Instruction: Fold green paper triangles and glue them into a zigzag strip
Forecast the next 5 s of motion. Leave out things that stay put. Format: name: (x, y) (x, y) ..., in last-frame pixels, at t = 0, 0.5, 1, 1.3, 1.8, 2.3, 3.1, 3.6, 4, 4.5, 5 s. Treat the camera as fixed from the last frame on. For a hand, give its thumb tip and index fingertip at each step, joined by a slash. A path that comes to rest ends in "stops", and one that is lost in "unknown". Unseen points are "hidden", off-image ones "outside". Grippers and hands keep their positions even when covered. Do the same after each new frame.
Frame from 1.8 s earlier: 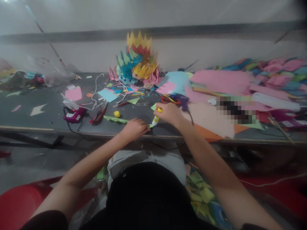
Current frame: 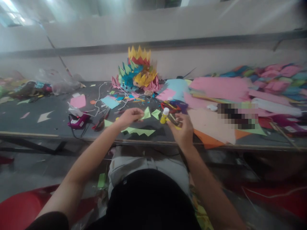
green zigzag paper strip: (130, 130) (130, 130) (130, 130) (130, 130) (122, 127) (118, 127) (122, 127) (121, 126) (121, 127) (121, 129) (120, 131)
folded green paper triangle: (146, 114) (157, 131) (155, 135) (154, 141) (166, 134) (164, 133) (163, 133) (159, 131) (156, 129) stops
left hand: (144, 115)/(142, 114) (156, 133)/(154, 131) (158, 139)/(150, 141) (158, 146)/(149, 146) (140, 135)/(143, 131) (140, 129)/(141, 130) (145, 130)/(147, 131) (146, 127)/(147, 128) (148, 128)/(148, 128) (149, 130)/(148, 130) (151, 133)/(150, 132)
right hand: (168, 122)/(173, 114) (163, 132)/(156, 131) (160, 141)/(163, 135) (159, 147)/(158, 144) (170, 136)/(168, 134) (168, 137)/(166, 136) (166, 136)/(165, 137) (161, 133)/(160, 134) (158, 131)/(157, 132) stops

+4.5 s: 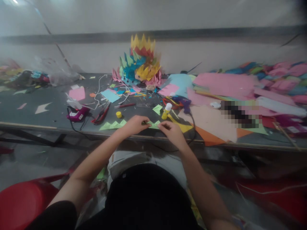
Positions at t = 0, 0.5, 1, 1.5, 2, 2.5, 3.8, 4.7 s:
green zigzag paper strip: (122, 123) (122, 125) (114, 133) (112, 136) (107, 135) (131, 108) (120, 123) (123, 124)
folded green paper triangle: (156, 125) (156, 126) (161, 126) (160, 130) (160, 132) (157, 126) (150, 128) (154, 129)
left hand: (151, 125)/(149, 125) (153, 128)/(152, 127) (154, 127)/(153, 128) (153, 131)/(153, 132) (150, 130)/(151, 132) (151, 121)/(150, 124) (145, 125)/(150, 120) (151, 127)/(152, 127)
right hand: (159, 125)/(158, 127) (159, 127)/(158, 127) (155, 129)/(156, 126) (153, 130)/(154, 131) (152, 132)/(152, 132) (158, 130)/(158, 129) (157, 127)/(155, 124) (166, 116)/(165, 110)

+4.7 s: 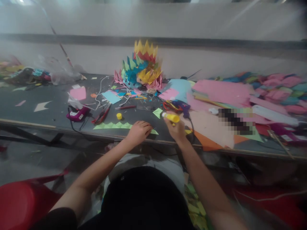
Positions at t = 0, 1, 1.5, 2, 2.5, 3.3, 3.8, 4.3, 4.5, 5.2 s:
green zigzag paper strip: (125, 126) (123, 123) (122, 124) (121, 123) (114, 123) (118, 133) (118, 133) (118, 133) (117, 133) (105, 135)
yellow glue stick: (171, 118) (152, 119) (157, 118) (152, 118) (163, 117) (161, 117) (154, 120) (155, 119) (155, 121) (182, 111)
folded green paper triangle: (153, 132) (151, 129) (150, 127) (150, 127) (150, 128) hidden hidden hidden hidden hidden
left hand: (151, 130)/(152, 130) (146, 131)/(147, 131) (145, 129)/(146, 130) (145, 127)/(146, 124) (145, 130)/(147, 124) (147, 128)/(147, 129) (146, 131)/(146, 131) (146, 131)/(146, 131) (146, 131)/(146, 131) (142, 125)/(145, 126)
right hand: (166, 119)/(165, 113) (149, 124)/(150, 124) (154, 120)/(156, 123) (147, 122)/(151, 121) (157, 117)/(161, 120) (154, 118)/(157, 120) (149, 123)/(152, 123) (149, 123)/(153, 123) (149, 125)/(153, 125) (171, 117)/(178, 104)

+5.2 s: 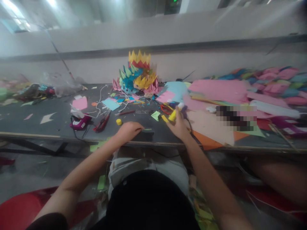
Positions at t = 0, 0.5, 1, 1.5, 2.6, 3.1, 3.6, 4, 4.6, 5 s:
green zigzag paper strip: (106, 141) (74, 99) (117, 120) (123, 124) stops
yellow glue stick: (175, 113) (148, 111) (141, 110) (139, 111) (147, 109) stops
folded green paper triangle: (155, 116) hidden hidden hidden (156, 119) (155, 120) (155, 119) (155, 120) (154, 123) (161, 124)
left hand: (141, 129)/(143, 130) (129, 98)/(131, 99) (142, 127)/(143, 128) (145, 127)/(148, 125) (145, 126)/(147, 124) (150, 121)/(151, 120) (150, 121)/(151, 120) (153, 122)/(150, 121) (152, 125)/(151, 123) (147, 128)/(148, 128)
right hand: (168, 119)/(174, 106) (147, 115)/(151, 110) (139, 115)/(140, 104) (141, 116)/(141, 105) (161, 121)/(157, 120) (158, 123)/(157, 125) (157, 120)/(157, 121) (157, 121)/(157, 116) (156, 124)/(155, 124) (163, 126)/(162, 124)

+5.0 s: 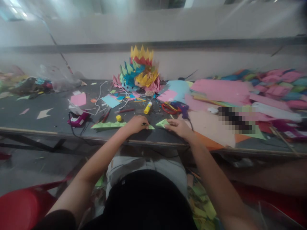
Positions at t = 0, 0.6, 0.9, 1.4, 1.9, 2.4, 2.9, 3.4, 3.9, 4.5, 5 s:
green zigzag paper strip: (122, 125) (120, 127) (120, 128) (117, 130) (115, 132) (114, 132) (127, 121) (134, 115) (134, 117) (132, 116) (119, 114)
folded green paper triangle: (163, 123) (160, 125) (157, 125) (155, 124) (155, 125) (154, 128) (158, 126) (160, 124) (158, 129) (163, 124) (145, 103)
left hand: (147, 127)/(149, 127) (149, 124)/(148, 124) (150, 125)/(148, 124) (149, 127)/(150, 124) (151, 128)/(150, 125) (150, 130)/(154, 124) (154, 126)/(157, 121) (146, 123)/(146, 126) (145, 124)/(144, 129) (141, 120)/(139, 124) (126, 114)/(127, 115)
right hand: (164, 126)/(163, 123) (161, 128)/(160, 125) (158, 126)/(157, 124) (156, 124)/(158, 125) (156, 125)/(158, 126) (153, 130)/(152, 131) (159, 126)/(157, 126) (162, 127)/(162, 126) (161, 131)/(158, 130) (163, 125)/(162, 122) (162, 126)/(159, 125)

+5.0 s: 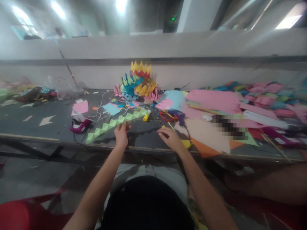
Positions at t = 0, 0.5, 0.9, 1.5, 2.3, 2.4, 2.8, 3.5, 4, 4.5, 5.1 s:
right hand: (160, 133)/(157, 132) (157, 138)/(153, 136) (157, 137)/(153, 137) (160, 133)/(157, 139) (158, 134)/(153, 134) (158, 134)/(153, 133) (156, 134)/(152, 131) (155, 138)/(150, 132) (153, 142)/(149, 133) (155, 141)/(148, 137) (156, 139)/(151, 140)

